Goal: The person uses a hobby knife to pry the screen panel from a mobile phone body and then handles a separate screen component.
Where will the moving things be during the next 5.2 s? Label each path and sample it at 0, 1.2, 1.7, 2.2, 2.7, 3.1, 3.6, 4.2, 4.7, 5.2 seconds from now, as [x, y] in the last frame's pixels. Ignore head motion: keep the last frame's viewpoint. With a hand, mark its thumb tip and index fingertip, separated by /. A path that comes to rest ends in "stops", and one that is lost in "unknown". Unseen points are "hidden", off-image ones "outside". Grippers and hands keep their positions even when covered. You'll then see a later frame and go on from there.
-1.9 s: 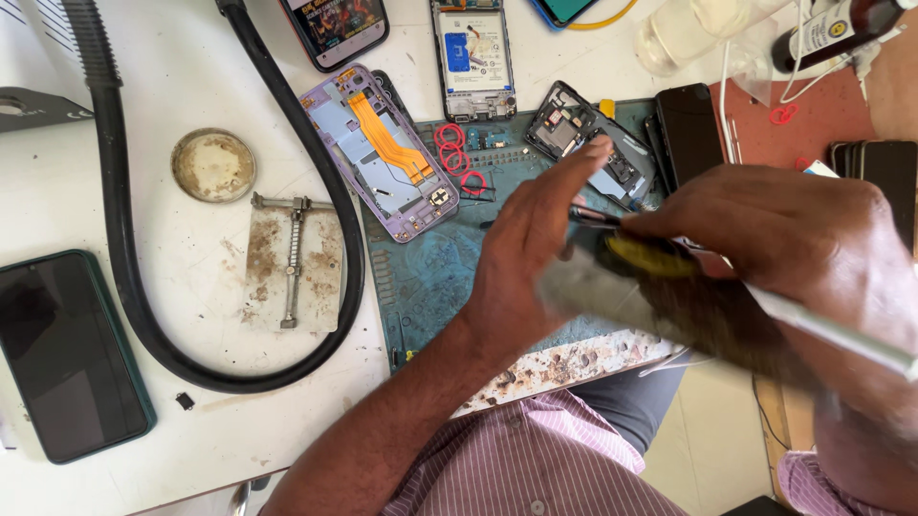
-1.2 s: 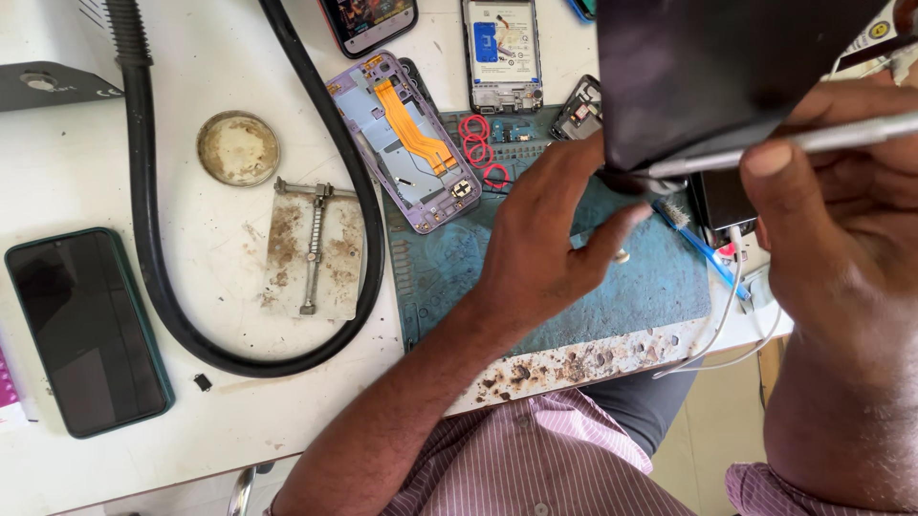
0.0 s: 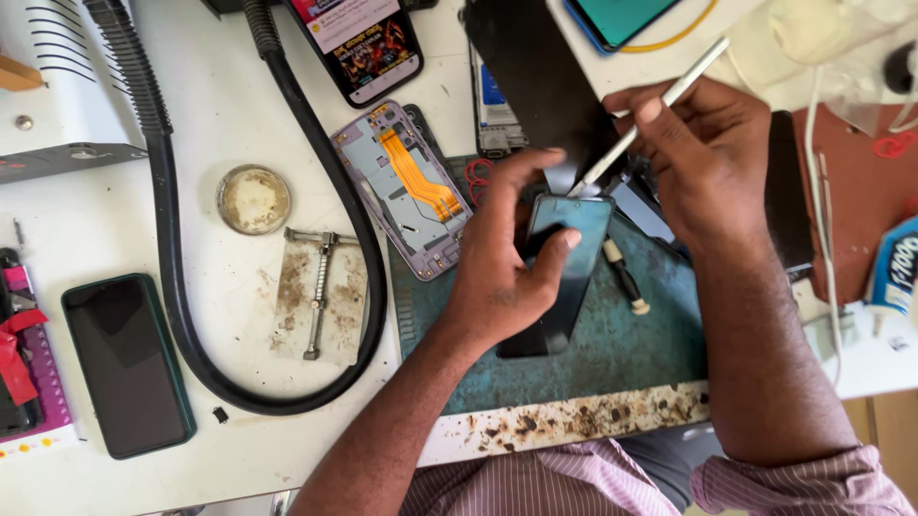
black smartphone with cracked screen: [556, 275] [539, 277] [551, 283] [560, 254] [576, 256] [577, 259] [580, 262] [578, 266] [578, 270] [571, 272]
black plastic sheet with yellow ESD logo: [538, 79] [536, 117] [565, 129] [577, 134] [607, 144] [598, 148] [596, 149] [587, 121] [595, 127] [590, 132]
silver hobby knife: [647, 118] [645, 253] [618, 285] stops
left hand: [571, 230]/[552, 153] [550, 240]/[538, 168] [564, 253]/[562, 175] [596, 284]/[528, 182] [600, 288]/[547, 184] [597, 291]/[557, 187] [599, 295]/[561, 189] [599, 299]/[568, 192] [596, 302]/[563, 196] [590, 304]/[559, 199]
right hand: [643, 104]/[633, 103] [623, 289]/[644, 258] [613, 189]/[600, 157] [587, 203]/[582, 175] [604, 218]/[602, 198] [608, 227]/[605, 207] [616, 237]/[634, 228] [624, 235]/[619, 228] [622, 242]/[598, 224] [614, 245]/[603, 234]

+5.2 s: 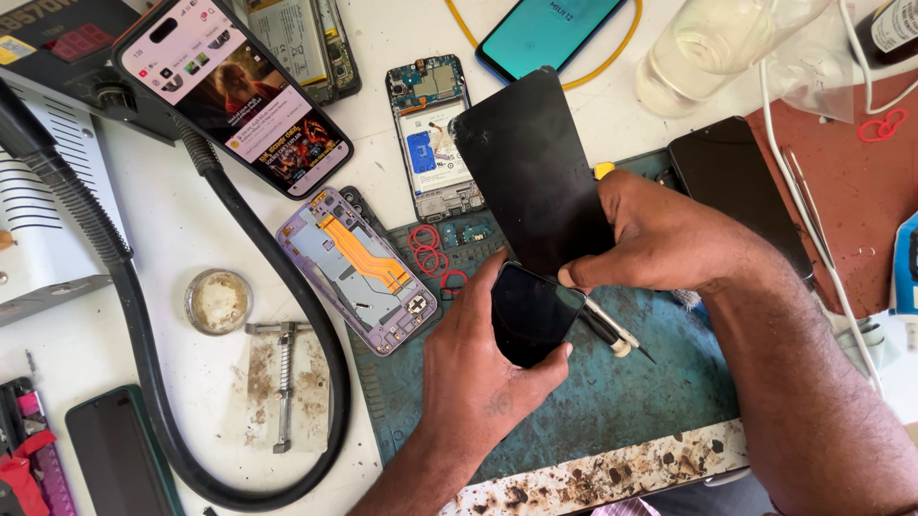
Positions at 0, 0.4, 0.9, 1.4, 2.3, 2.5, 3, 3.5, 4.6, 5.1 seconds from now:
black smartphone with cracked screen: [531, 318] [529, 319] [520, 320] [515, 314] [495, 308] [497, 293] [501, 304] [454, 287] [418, 289] [407, 304]
black plastic sheet with yellow ESD logo: [534, 172] [514, 177] [509, 171] [519, 140] [544, 178] [544, 178] [544, 178] [544, 178] [562, 196] [576, 169]
left hand: [563, 347]/[500, 248] [561, 346]/[494, 250] [555, 341]/[485, 244] [551, 338]/[471, 239] [473, 289]/[447, 241] [473, 303]/[451, 270] [473, 310]/[453, 262] [383, 311]/[387, 221] [401, 303]/[424, 229] [331, 329]/[437, 220]
right hand: [573, 282]/[562, 272] [567, 285]/[565, 278] [560, 284]/[552, 268] [543, 238]/[531, 216] [542, 274]/[535, 243] [523, 284]/[527, 252] [531, 281]/[538, 230] [512, 291]/[479, 227] [578, 269]/[609, 160] [597, 236]/[607, 152]

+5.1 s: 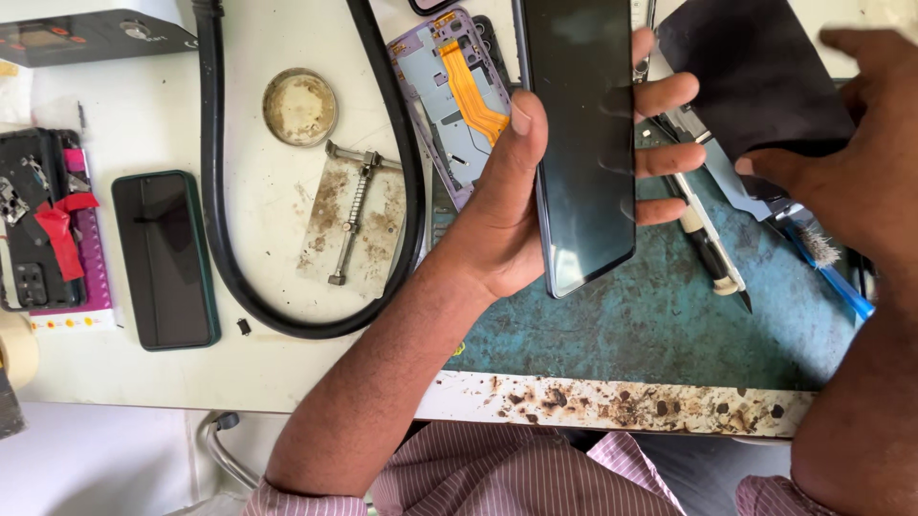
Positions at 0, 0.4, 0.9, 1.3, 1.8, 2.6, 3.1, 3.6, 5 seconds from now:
black smartphone with cracked screen: [579, 136] [577, 108] [522, 110] [524, 143] [525, 150] [527, 141] [537, 143] [529, 127] [567, 126]
black plastic sheet with yellow ESD logo: [760, 79] [851, 81] [802, 390] [732, 405] [714, 396] [571, 342] [596, 380] [877, 358] [829, 376]
left hand: [514, 119]/[633, 56] [512, 144]/[610, 18] [571, 183]/[528, 11] [607, 260]/[537, 71] [611, 261]/[535, 96] [602, 202]/[524, 89] [602, 230]/[534, 62] [493, 182]/outside [560, 101]/[609, 72]
right hand: [751, 164]/[820, 62] [744, 140]/[718, 132] [719, 336]/[718, 246] [726, 302]/[721, 266] [713, 327]/[709, 270] [658, 266]/[664, 239] [656, 288]/[663, 274] [715, 257]/[754, 228] [747, 311]/[697, 264]

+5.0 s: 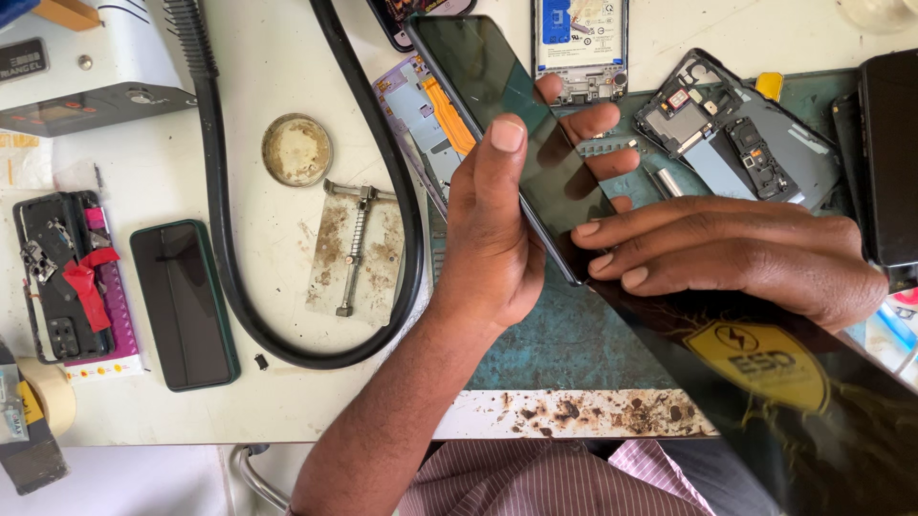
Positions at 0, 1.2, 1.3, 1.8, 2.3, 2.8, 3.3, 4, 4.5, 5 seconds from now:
black smartphone with cracked screen: [516, 146] [535, 148] [536, 147] [536, 135] [512, 138] [510, 146] [511, 147] [528, 158] [521, 164] [496, 152]
black plastic sheet with yellow ESD logo: [767, 387] [751, 403] [748, 404] [815, 158] [783, 101] [769, 115] [764, 123] [769, 160] [773, 146] [763, 190]
left hand: [497, 130]/[558, 85] [503, 131]/[574, 102] [505, 130]/[575, 102] [494, 124]/[585, 78] [393, 155]/[535, 105] [398, 166]/[536, 119] [400, 169]/[536, 119] [434, 210]/[570, 139] [430, 213]/[549, 122] [392, 218]/[544, 142]
right hand: [683, 327]/[638, 280] [637, 323]/[616, 282] [641, 317]/[615, 284] [674, 177]/[681, 161] [637, 177]/[652, 165] [632, 175]/[651, 159] [637, 185]/[668, 171] [618, 206]/[668, 153] [608, 207]/[629, 162] [607, 216]/[652, 163]

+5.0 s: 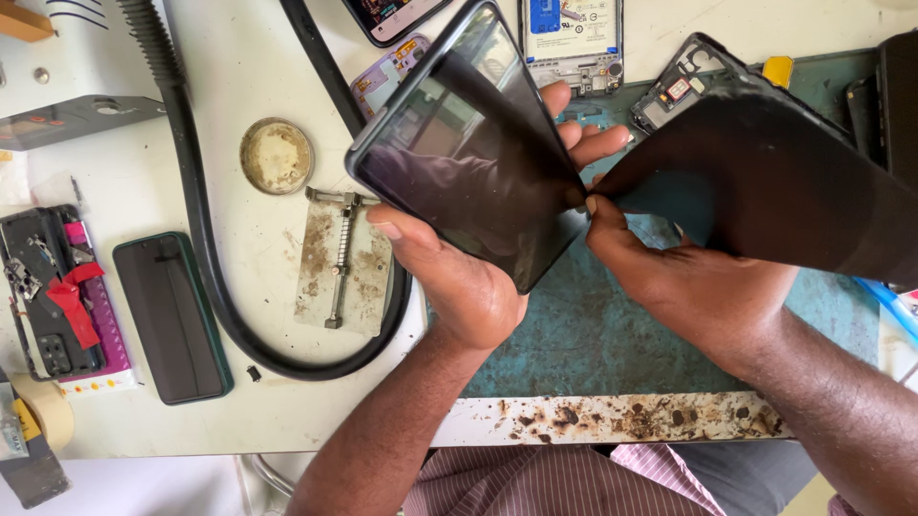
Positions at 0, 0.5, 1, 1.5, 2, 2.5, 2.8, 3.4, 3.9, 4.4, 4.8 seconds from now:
black smartphone with cracked screen: [473, 151] [454, 146] [524, 157] [571, 175] [631, 162] [662, 185] [655, 186] [648, 190] [640, 194] [557, 177] [564, 191]
black plastic sheet with yellow ESD logo: [775, 179] [761, 189] [828, 134] [853, 138] [900, 143] outside outside [914, 155] [895, 223] [835, 69] [778, 83]
left hand: [361, 232]/[527, 134] [343, 210]/[511, 123] [421, 209]/[559, 121] [496, 211]/[545, 184] [552, 262]/[625, 184] [587, 272]/[651, 225] [584, 243]/[654, 218] [594, 189]/[655, 222] [597, 189]/[644, 248] [470, 113]/[619, 145] [464, 118]/[606, 151]
right hand: [601, 210]/[649, 151] [596, 210]/[618, 190] [622, 187]/[664, 150] [666, 164]/[755, 107] [704, 153]/[766, 115] [763, 139]/[781, 113] [783, 100]/[815, 89] [781, 97]/[791, 91] [789, 77]/[774, 66] [816, 40]/[780, 38] [797, 57]/[772, 61]

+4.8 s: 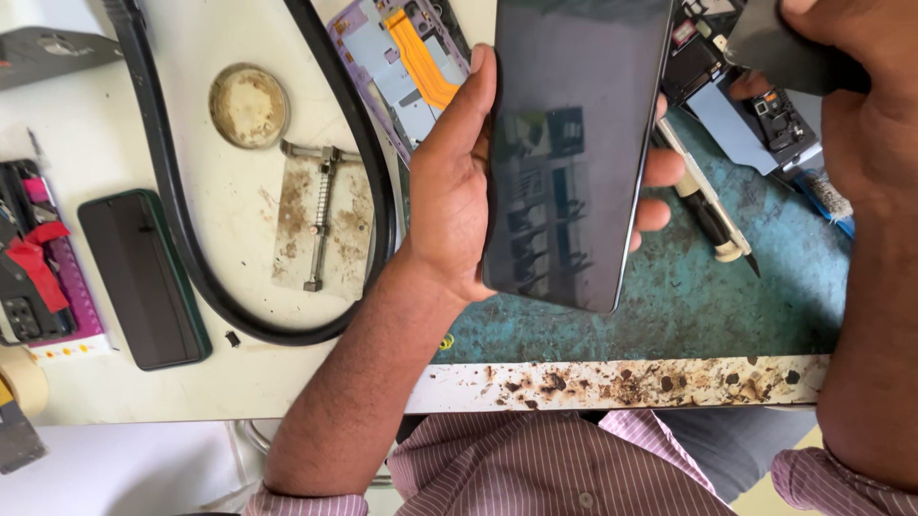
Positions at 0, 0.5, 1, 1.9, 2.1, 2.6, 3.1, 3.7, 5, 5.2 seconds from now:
black smartphone with cracked screen: [574, 143] [571, 141] [537, 98] [452, 96] [452, 92] [461, 94] [456, 110] [464, 115] [500, 128] [493, 131]
black plastic sheet with yellow ESD logo: [789, 43] [777, 50] outside [697, 348] [656, 353] [686, 335] [686, 338] [633, 356] [787, 355] [730, 363]
left hand: [472, 58]/[619, 101] [466, 56]/[603, 82] [427, 50]/[587, 71] [328, 71]/[470, 25] [336, 63]/[468, 31] [350, 61]/[467, 19] [343, 72]/[460, 23] [350, 78]/[468, 30] [407, 88]/[500, 51] [400, 85]/[499, 56]
right hand: [811, 16]/[784, 20] [761, 44]/[732, 47] outside [602, 257]/[597, 187] [585, 259]/[573, 185] [557, 239]/[571, 185] [576, 236]/[587, 179] [572, 256]/[581, 221] [682, 210]/[667, 205] [657, 239]/[651, 225]

